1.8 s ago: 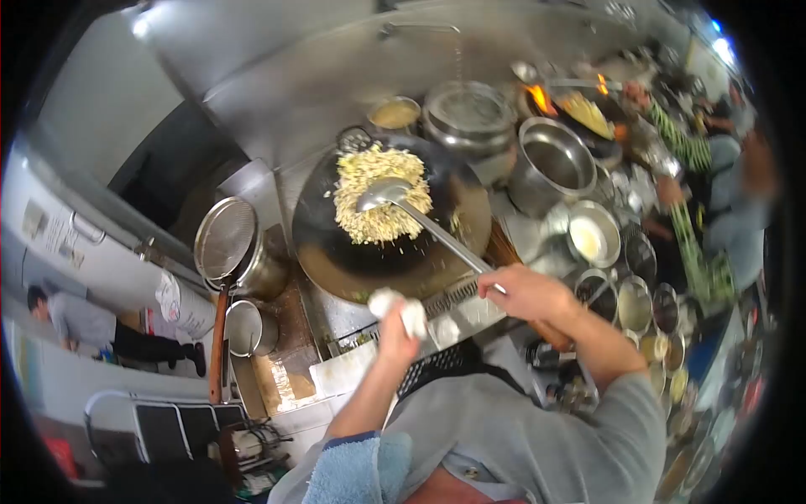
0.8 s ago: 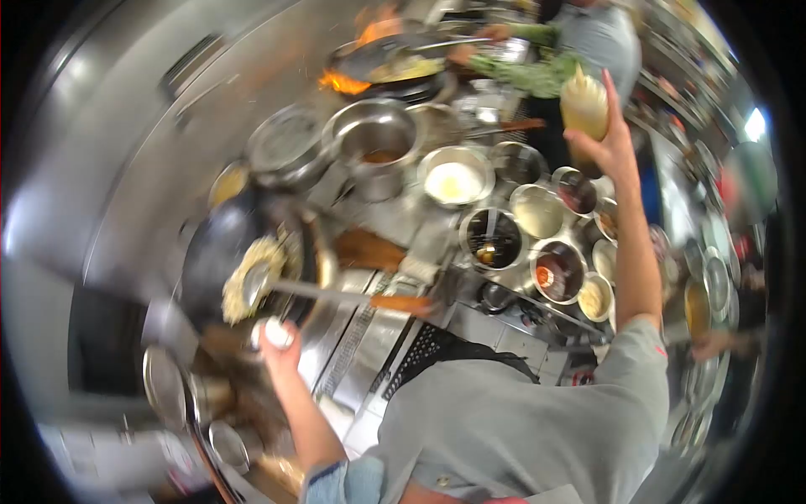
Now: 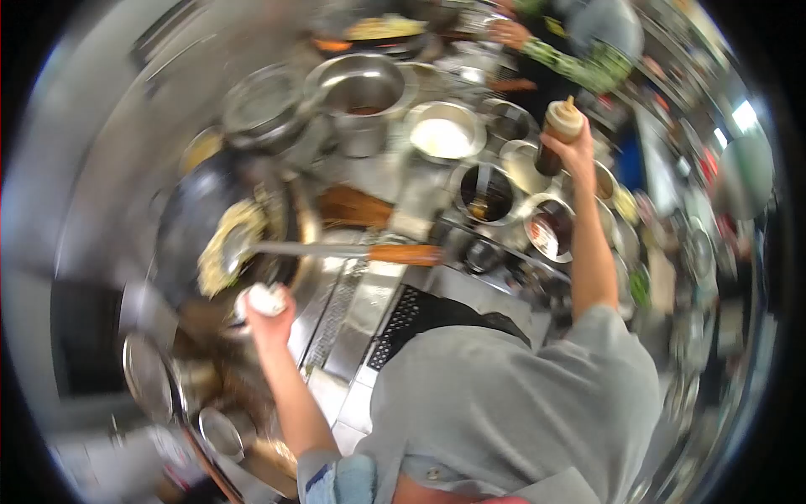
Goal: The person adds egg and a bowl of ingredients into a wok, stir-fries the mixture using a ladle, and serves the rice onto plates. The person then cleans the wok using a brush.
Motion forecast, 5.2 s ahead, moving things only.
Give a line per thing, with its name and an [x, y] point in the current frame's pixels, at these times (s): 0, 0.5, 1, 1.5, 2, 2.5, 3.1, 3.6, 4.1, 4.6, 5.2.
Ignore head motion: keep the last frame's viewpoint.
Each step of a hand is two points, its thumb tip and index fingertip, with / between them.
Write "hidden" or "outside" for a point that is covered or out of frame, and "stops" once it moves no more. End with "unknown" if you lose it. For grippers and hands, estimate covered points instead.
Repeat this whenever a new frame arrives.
large black wok: [224, 242] [221, 237] [204, 248] [225, 248] [217, 257] [208, 263] [203, 267] [209, 270] [220, 286] [204, 259] [210, 281]
steel ladle with wooden handle: [325, 251] [325, 251] [323, 243] [302, 246] [321, 246] [275, 241] [173, 216] [206, 207] [147, 189] [194, 190] [167, 188]
folded white cloth: [262, 300] [262, 301] [261, 297] [292, 315] [269, 306] [261, 296] [261, 300] [268, 308] [301, 328] [259, 302] [288, 318]
sauce squeeze bottle: [558, 136] [578, 186] hidden hidden hidden hidden hidden hidden hidden hidden hidden
left hand: [249, 289]/[263, 285] [247, 290]/[259, 284] [251, 282]/[257, 281] [285, 310]/[289, 309] [264, 302]/[270, 302] [250, 287]/[255, 284] [253, 288]/[259, 286] [265, 301]/[270, 296] [278, 312]/[282, 307] [251, 290]/[257, 288] [281, 311]/[282, 306]
right hand: [543, 136]/[565, 110] [565, 172]/[590, 158] [353, 262]/[316, 241] [336, 259]/[307, 232] [344, 260]/[341, 259] [280, 224]/[260, 232] [113, 175]/[126, 172] [135, 177]/[150, 179] [99, 163]/[110, 169] [132, 183]/[141, 178] [122, 156]/[131, 163]

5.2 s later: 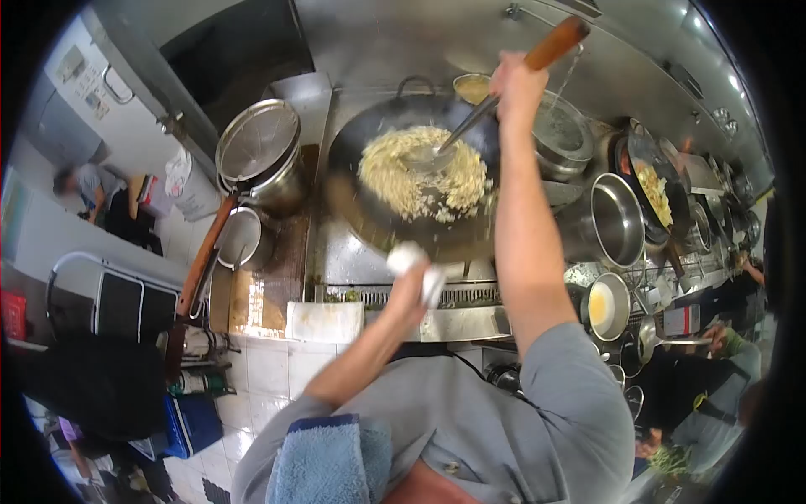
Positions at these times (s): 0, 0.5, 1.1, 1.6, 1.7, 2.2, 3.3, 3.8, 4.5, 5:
large black wok: [413, 179] [423, 184] [436, 200] [450, 177] [447, 171] [437, 164] [438, 199] [445, 180] [482, 223] [439, 229]
steel ladle with wooden handle: [489, 103] [517, 165] [545, 161] [486, 267] [511, 278] [483, 245] [500, 283] [460, 299] [493, 330] [422, 337]
folded white cloth: [418, 271] [418, 275] [402, 303] [403, 231] [404, 233] [419, 239] [395, 293] [394, 282] [407, 298] [355, 282]
left hand: [422, 262]/[426, 260] [422, 255]/[427, 256] [409, 277]/[411, 275] [410, 215]/[417, 222] [411, 214]/[417, 222] [422, 231]/[425, 235] [404, 281]/[409, 280] [404, 278]/[404, 273] [421, 281]/[436, 285] [366, 278]/[367, 278]
right hand: [511, 49]/[511, 62] [519, 89]/[527, 113] [558, 145]/[559, 147] [482, 306]/[478, 276] [504, 318]/[504, 278] [495, 298]/[501, 256] [501, 364]/[518, 319] [469, 317]/[466, 311] [489, 331]/[486, 340] [409, 337]/[411, 328]

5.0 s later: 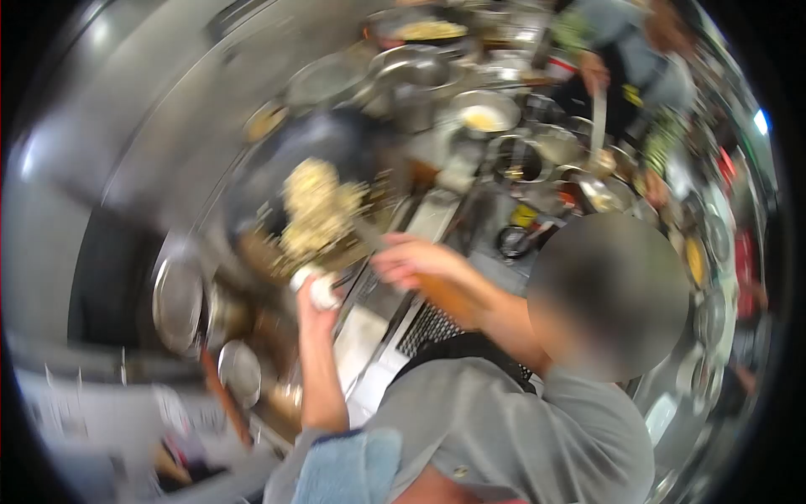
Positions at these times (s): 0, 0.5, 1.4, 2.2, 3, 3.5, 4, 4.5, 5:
large black wok: [317, 195] [407, 307] [540, 449] [490, 462] [515, 476] [531, 481] [502, 449] [489, 462] [517, 460]
steel ladle with wooden handle: [384, 249] [488, 395] [618, 485] outside outside outside outside outside outside
folded white cloth: [317, 289] [365, 424] [451, 489] [418, 503] outside [451, 503] [441, 472] [421, 498] [439, 497]
left hand: [319, 278]/[320, 277] [375, 422]/[383, 424] [457, 490]/[458, 489] [426, 501]/[427, 499] [451, 501]/[453, 500] [461, 503]/[464, 503] [449, 472]/[450, 472] [442, 488]/[445, 489] [447, 499]/[449, 495]
right hand: [376, 259]/[372, 255] [513, 442]/[498, 412] [602, 499]/[617, 481] outside outside outside outside outside outside

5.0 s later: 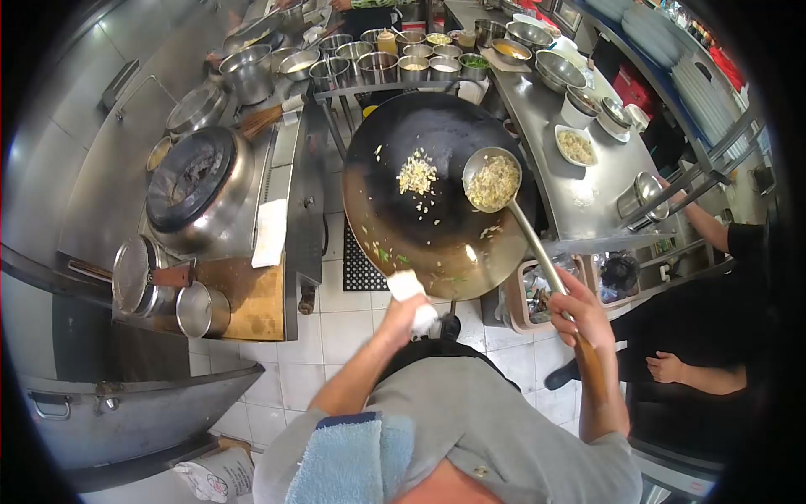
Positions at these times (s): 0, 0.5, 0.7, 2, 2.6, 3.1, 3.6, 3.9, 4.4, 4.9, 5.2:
large black wok: [440, 195] [431, 263] [417, 250] [192, 161] [204, 146] [198, 170] [194, 172] stops
steel ladle with wooden handle: [544, 262] [542, 260] [609, 211] [578, 156] [238, 65] [185, 108] [179, 120] [213, 85] [218, 62] [220, 73] [216, 76]
folded white cloth: [414, 301] [404, 304] [394, 302] [204, 189] [222, 156] [216, 156] [213, 153] [211, 156] [268, 159] [260, 144] [268, 159]
left hand: [424, 296]/[423, 291] [411, 285]/[412, 292] [400, 290]/[403, 294] [210, 183]/[212, 192] [214, 150]/[221, 146] [213, 155]/[214, 152] [208, 151]/[212, 148] [200, 157]/[209, 151] [268, 146]/[266, 155] [265, 129]/[258, 141] [269, 147]/[268, 157]
right hand: [554, 299]/[547, 265] [564, 285]/[555, 270] [613, 229]/[608, 214] [562, 179]/[579, 167] [223, 58]/[228, 58] [187, 110]/[192, 108] [184, 122]/[183, 122] [221, 93]/[220, 91] [227, 48]/[226, 50] [236, 76]/[232, 78] [217, 70]/[219, 71]

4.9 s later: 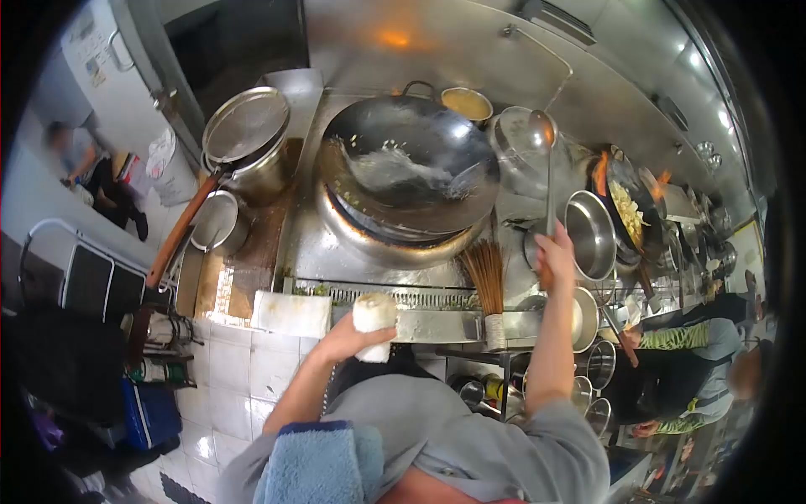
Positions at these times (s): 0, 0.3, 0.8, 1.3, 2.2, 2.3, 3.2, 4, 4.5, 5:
steel ladle with wooden handle: [552, 202] [561, 184] [519, 217] [303, 216] [399, 218] [393, 216] [350, 197] [335, 199] [346, 205] [332, 234]
folded white cloth: [374, 324] [339, 344] [394, 293] [322, 233] [337, 240] [336, 243] [306, 245] [288, 262] [300, 275] [277, 284]
bamboo wok brush: [487, 287] [487, 287] [487, 287] [485, 279] [447, 158] [443, 142] [501, 103] [546, 114] [528, 110] [478, 177]
left hand: [393, 334]/[391, 311] [356, 346]/[356, 334] [407, 298]/[431, 281] [319, 209]/[346, 218] [332, 217]/[361, 229] [332, 221]/[359, 231] [300, 260]/[306, 236] [277, 268]/[286, 248] [290, 279]/[296, 261] [262, 281]/[273, 271]
right hand: [541, 237]/[544, 225] [567, 184]/[567, 188] [564, 252]/[533, 236] [486, 298]/[504, 280] [476, 173]/[469, 158] [471, 179]/[463, 163] [528, 157]/[538, 119] [574, 167]/[575, 139] [560, 183]/[562, 147] [518, 204]/[513, 177]

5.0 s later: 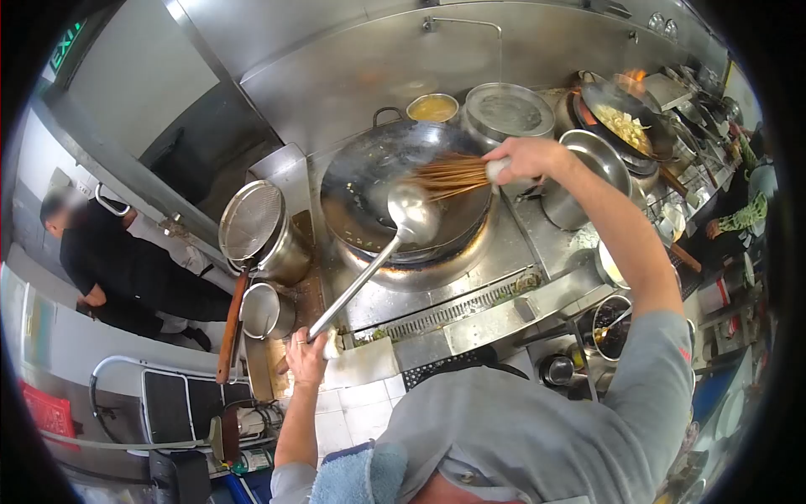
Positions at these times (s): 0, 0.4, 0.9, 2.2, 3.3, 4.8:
steel ladle with wooden handle: [359, 282] [338, 264] [306, 303] [338, 338] [340, 356] hidden
folded white cloth: [331, 343] [346, 337] [335, 382] [378, 372] [450, 313] [377, 263]
bamboo wok brush: [461, 174] [454, 153] [440, 139] [390, 202] [415, 189] [515, 230]
left hand: [318, 345]/[323, 334] [349, 344]/[339, 326] [344, 387]/[326, 373] [392, 374]/[377, 356] [447, 324]/[448, 300] [380, 250]/[382, 251]
right hand: [501, 181]/[488, 158] [503, 168]/[489, 142] [494, 157]/[474, 129] [424, 200]/[413, 186] [462, 199]/[444, 175] [538, 291]/[544, 262]

